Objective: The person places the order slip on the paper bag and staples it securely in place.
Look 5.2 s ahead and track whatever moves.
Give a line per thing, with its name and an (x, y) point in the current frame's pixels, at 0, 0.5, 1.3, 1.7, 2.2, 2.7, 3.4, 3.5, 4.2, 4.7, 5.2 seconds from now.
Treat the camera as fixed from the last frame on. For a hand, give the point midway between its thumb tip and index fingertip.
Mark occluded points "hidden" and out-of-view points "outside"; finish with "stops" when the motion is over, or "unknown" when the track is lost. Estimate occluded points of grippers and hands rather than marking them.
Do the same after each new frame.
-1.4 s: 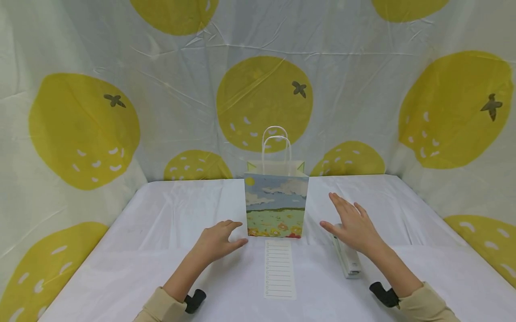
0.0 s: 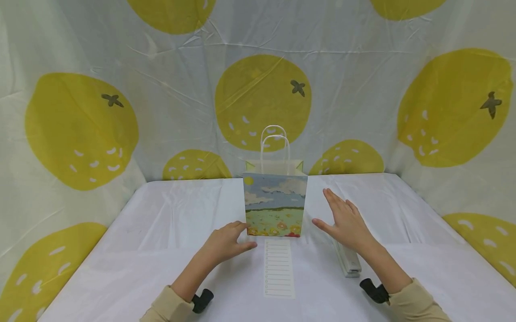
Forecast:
left hand: (258, 237) (261, 239) (265, 242) (267, 243) (270, 244) (274, 244) (280, 248) (280, 248) (278, 251) stops
right hand: (324, 207) (322, 207) (317, 206) (316, 206) (315, 205) (314, 205) (315, 203) (315, 203) (313, 198) (312, 195) (311, 190)

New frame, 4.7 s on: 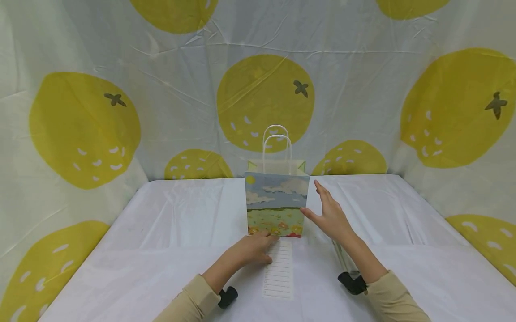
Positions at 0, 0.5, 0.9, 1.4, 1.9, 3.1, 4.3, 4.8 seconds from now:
white lined order slip: (279, 268) (278, 268) (277, 269) (278, 269) (278, 269) (278, 264) (280, 223) (280, 206)
left hand: (282, 253) (283, 252) (284, 253) (284, 255) (284, 254) (287, 243) (286, 208) (285, 196)
right hand: (314, 195) (313, 190) (312, 183) (309, 179) (306, 172) (298, 167) (298, 165) (297, 170)

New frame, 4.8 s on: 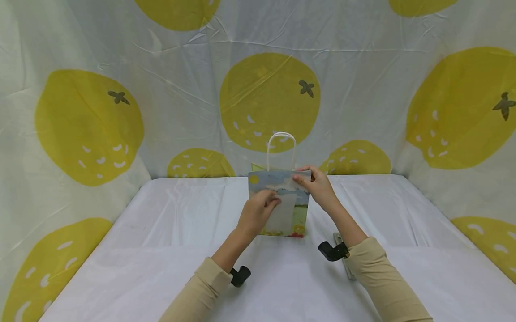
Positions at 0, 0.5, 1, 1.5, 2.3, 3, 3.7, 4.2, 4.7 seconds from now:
white lined order slip: (280, 213) (280, 204) (279, 199) stops
left hand: (286, 202) (285, 193) (282, 185) (281, 180) (280, 178) (274, 176) (270, 170) (273, 167) (276, 175)

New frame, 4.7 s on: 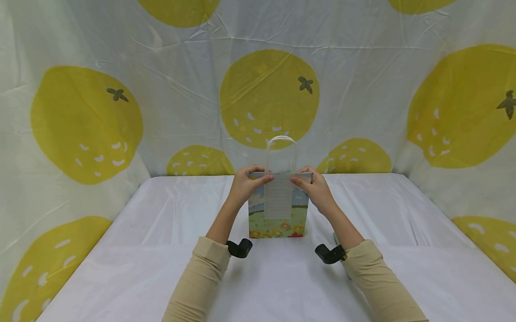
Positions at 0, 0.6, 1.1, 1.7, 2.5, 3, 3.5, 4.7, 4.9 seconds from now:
right hand: (299, 178) (299, 178) (299, 178) (301, 175) (314, 175) (321, 178) (329, 185) (345, 206) (347, 210)

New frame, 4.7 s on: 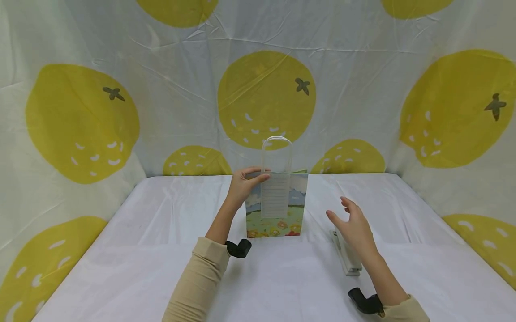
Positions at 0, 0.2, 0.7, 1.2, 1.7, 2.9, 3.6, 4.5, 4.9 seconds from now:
white stapler: (347, 251) (347, 251) (347, 251) (347, 251) (346, 248) (344, 248) (338, 240) (337, 228) (335, 224)
right hand: (341, 205) (343, 208) (346, 221) (347, 232) (349, 242) (356, 251) (350, 238) (349, 222) (349, 219)

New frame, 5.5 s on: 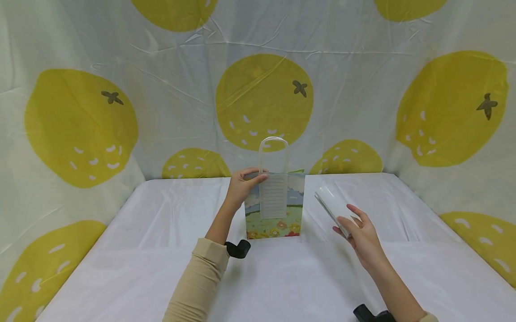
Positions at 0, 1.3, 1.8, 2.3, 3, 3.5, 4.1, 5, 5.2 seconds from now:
white stapler: (335, 212) (335, 212) (332, 203) (327, 193) (333, 172) (328, 157) (326, 147) (315, 141) (312, 139)
right hand: (348, 210) (352, 197) (346, 191) (338, 182) (327, 169) (322, 155) (320, 144) (310, 140) (307, 140)

